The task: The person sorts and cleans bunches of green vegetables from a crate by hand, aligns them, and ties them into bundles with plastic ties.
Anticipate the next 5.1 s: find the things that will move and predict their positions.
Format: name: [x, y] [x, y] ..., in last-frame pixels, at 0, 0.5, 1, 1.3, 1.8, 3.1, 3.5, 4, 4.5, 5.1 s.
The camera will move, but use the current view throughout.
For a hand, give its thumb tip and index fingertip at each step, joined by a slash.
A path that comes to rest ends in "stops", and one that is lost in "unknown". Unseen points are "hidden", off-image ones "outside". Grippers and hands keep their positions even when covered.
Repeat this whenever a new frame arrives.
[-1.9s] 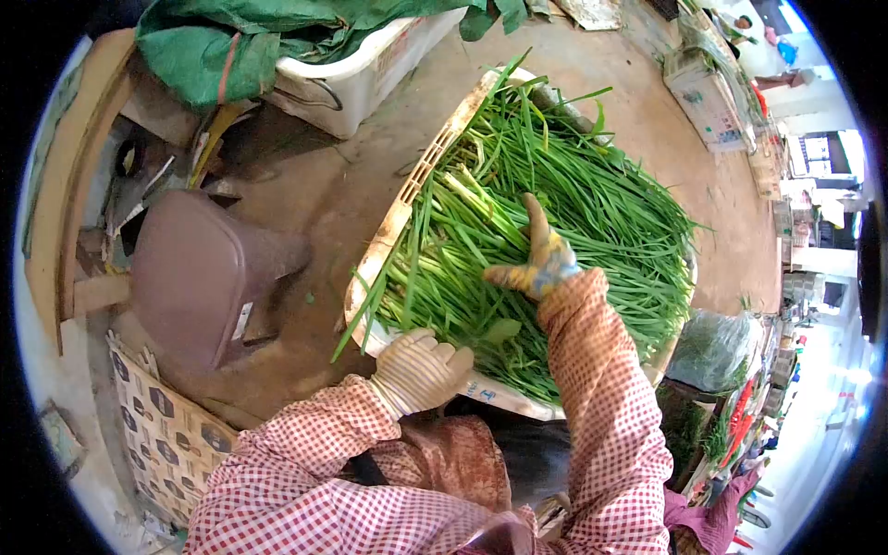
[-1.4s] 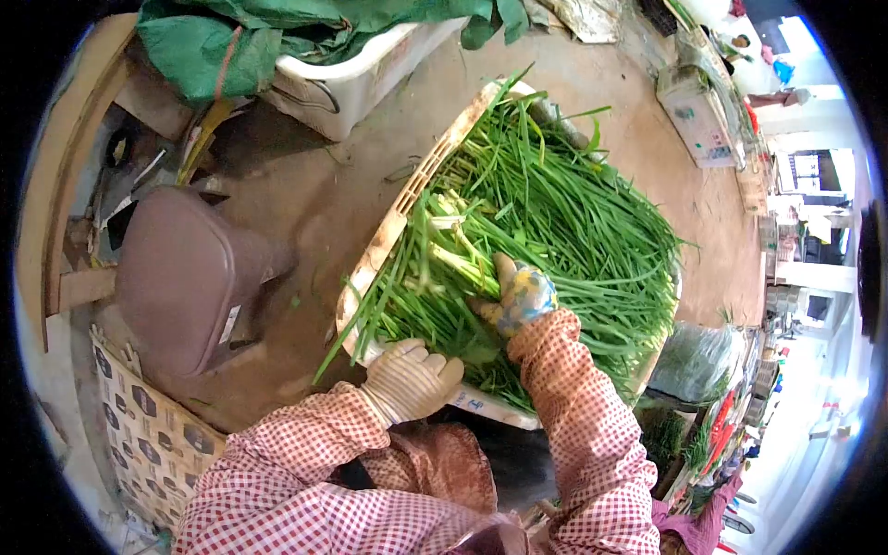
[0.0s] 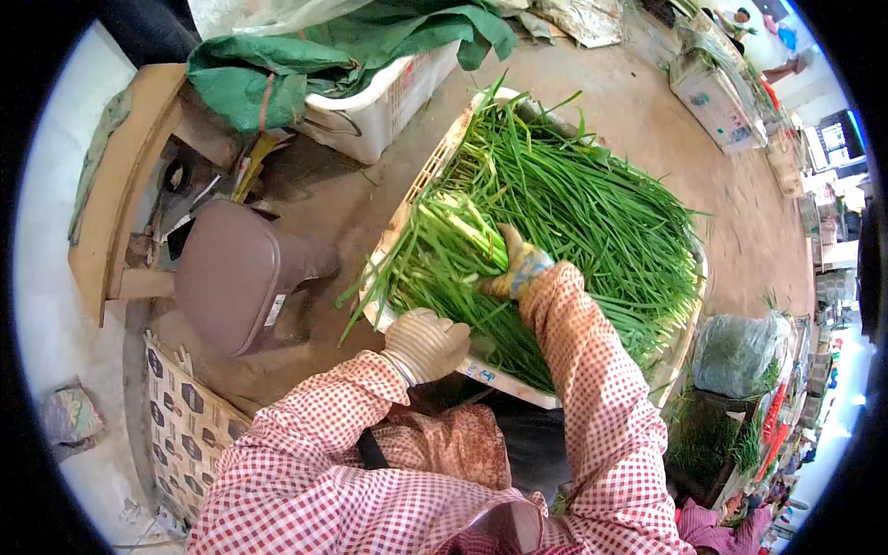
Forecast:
bunch of green garlic chives: [493, 271] [513, 252] [500, 275] [507, 266] [521, 288] [559, 298] [477, 261] [439, 260] [539, 290] [547, 312]
left hand: [464, 345]/[454, 340] [467, 287]/[459, 253] [486, 178]/[497, 182] [494, 184]/[500, 194] [552, 220]/[544, 212] [539, 220]/[455, 177] [598, 306]/[574, 266] [567, 270]/[548, 270] [528, 199]/[541, 232] [601, 278]/[601, 247]
right hand: [479, 290]/[502, 227] [518, 289]/[538, 237] [513, 313]/[538, 261] [513, 315]/[566, 219] [504, 300]/[549, 195] [613, 356]/[661, 286] [548, 308]/[589, 250] [530, 295]/[540, 264] [603, 346]/[632, 318] [582, 342]/[608, 311]

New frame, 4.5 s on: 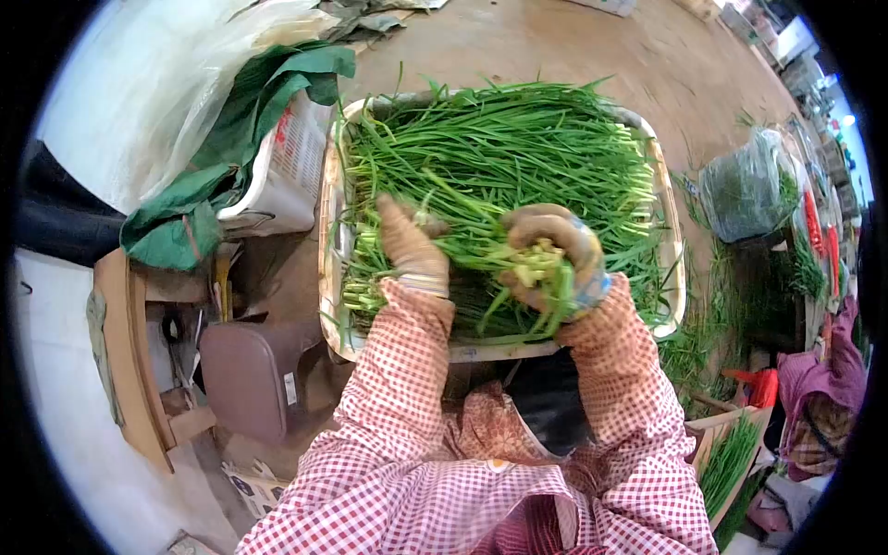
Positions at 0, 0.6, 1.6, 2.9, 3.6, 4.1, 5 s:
bunch of green garlic chives: [486, 250] [491, 271] [852, 232] [710, 463] [786, 450] [790, 454] [682, 449]
left hand: [377, 191]/[413, 208] [452, 220]/[438, 192] [464, 233]/[450, 220] [689, 425]/[712, 415] [734, 494]/[777, 438] [750, 500]/[766, 479] [682, 448]/[677, 435]
right hand: [508, 279]/[516, 236] [484, 287]/[486, 244] unknown

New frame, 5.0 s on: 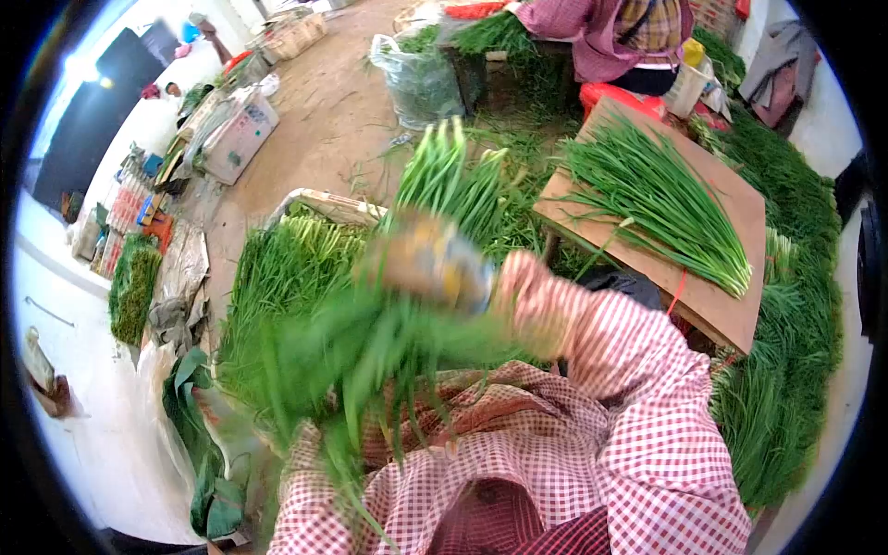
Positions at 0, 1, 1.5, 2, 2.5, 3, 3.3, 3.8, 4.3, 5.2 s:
bunch of green garlic chives: [409, 284] [443, 340] [459, 354] [452, 358] [458, 355] [467, 356] [474, 363] [465, 355] [471, 373] hidden
left hand: [409, 284]/[432, 276] [426, 436]/[434, 381] [468, 432]/[466, 405] [452, 442]/[445, 405] [463, 439]/[445, 389] [433, 389]/[454, 378] [474, 423]/[447, 374] [449, 397]/[451, 365] [461, 429]/[445, 377] unknown
right hand: [396, 295]/[355, 261] [534, 224]/[515, 229] [523, 243]/[530, 204] [483, 289]/[470, 257] [504, 266]/[490, 257] [508, 213]/[505, 203] [462, 331]/[464, 310] [489, 224]/[490, 219] [471, 328]/[456, 317] [459, 281]/[455, 276]

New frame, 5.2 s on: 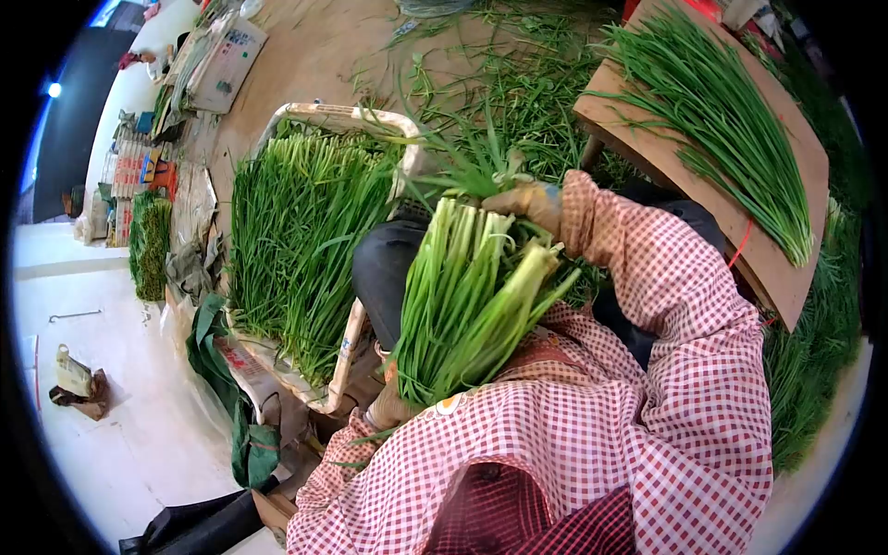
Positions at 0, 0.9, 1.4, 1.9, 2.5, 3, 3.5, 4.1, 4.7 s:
right hand: [476, 205]/[473, 195] [492, 206]/[492, 182] [477, 229]/[474, 200] [551, 93]/[543, 85] [477, 255]/[481, 227] [492, 218]/[490, 206] [533, 180]/[546, 159] [480, 238]/[478, 227] [519, 148]/[520, 148]

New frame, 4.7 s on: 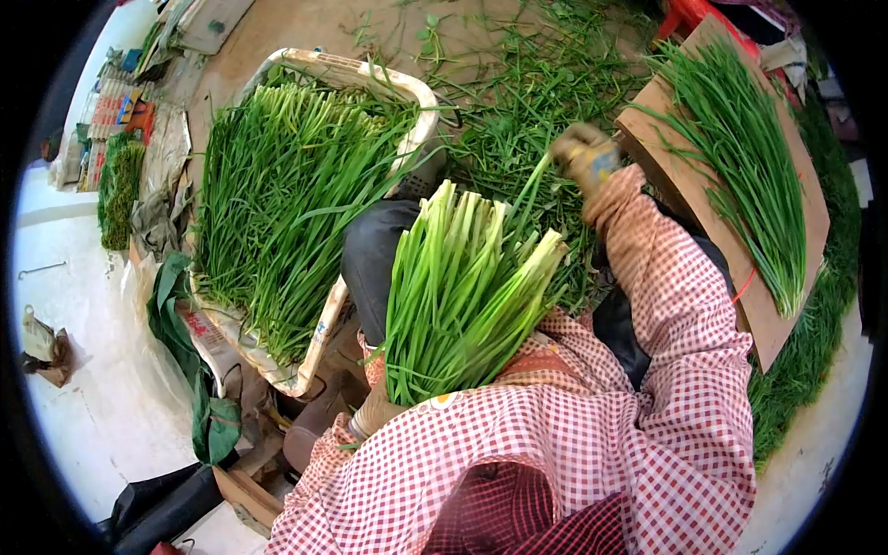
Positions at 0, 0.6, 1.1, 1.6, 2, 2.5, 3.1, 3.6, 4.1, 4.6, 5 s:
bunch of green garlic chives: hidden hidden [509, 323] [534, 331] [522, 324] [487, 312] [495, 303] [488, 319] [498, 317] [498, 309] [472, 313]
right hand: [552, 145]/[550, 144] [498, 222]/[472, 225] [612, 181]/[532, 181] [621, 147]/[588, 147] [574, 250]/[566, 208] [550, 167]/[552, 178] [543, 184]/[543, 163] [503, 310]/[492, 299] [510, 298]/[496, 279] [510, 189]/[503, 209] [570, 144]/[568, 143]

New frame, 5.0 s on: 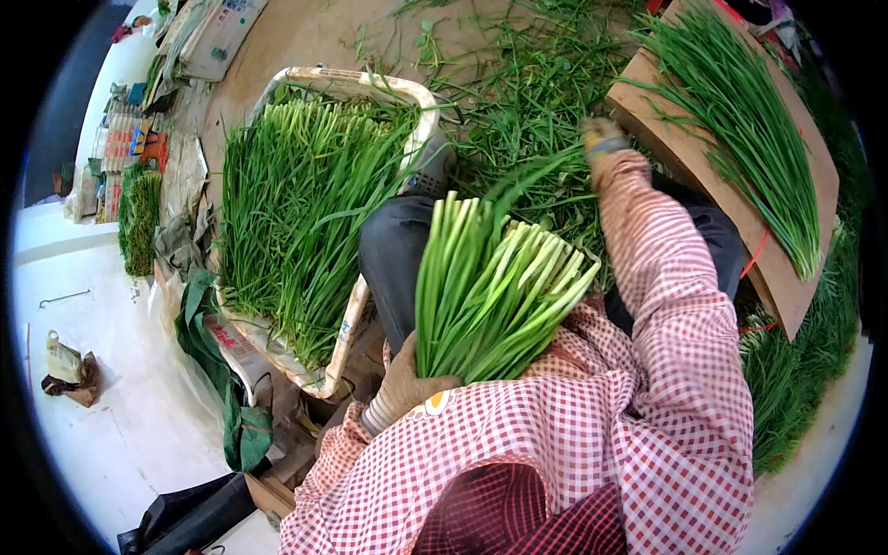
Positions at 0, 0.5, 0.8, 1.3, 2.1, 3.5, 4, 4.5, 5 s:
bunch of green garlic chives: [486, 298] [471, 285] [464, 288] [487, 286] [485, 288] [520, 279] [492, 284] [487, 286] [494, 281]
left hand: [463, 381]/[433, 317] [425, 333]/[434, 311] [433, 334]/[442, 306] [454, 324]/[454, 304] [435, 337]/[431, 320] [472, 333]/[472, 310] [445, 333]/[436, 309] [445, 339]/[434, 308] [460, 321]/[451, 300]
right hand: [570, 129]/[569, 128] [562, 231]/[555, 209] [520, 279]/[527, 214] [513, 225]/[511, 219] [537, 215]/[525, 211] [525, 133]/[523, 141] [625, 270]/[616, 250] [566, 315]/[571, 271] [605, 250]/[589, 241]

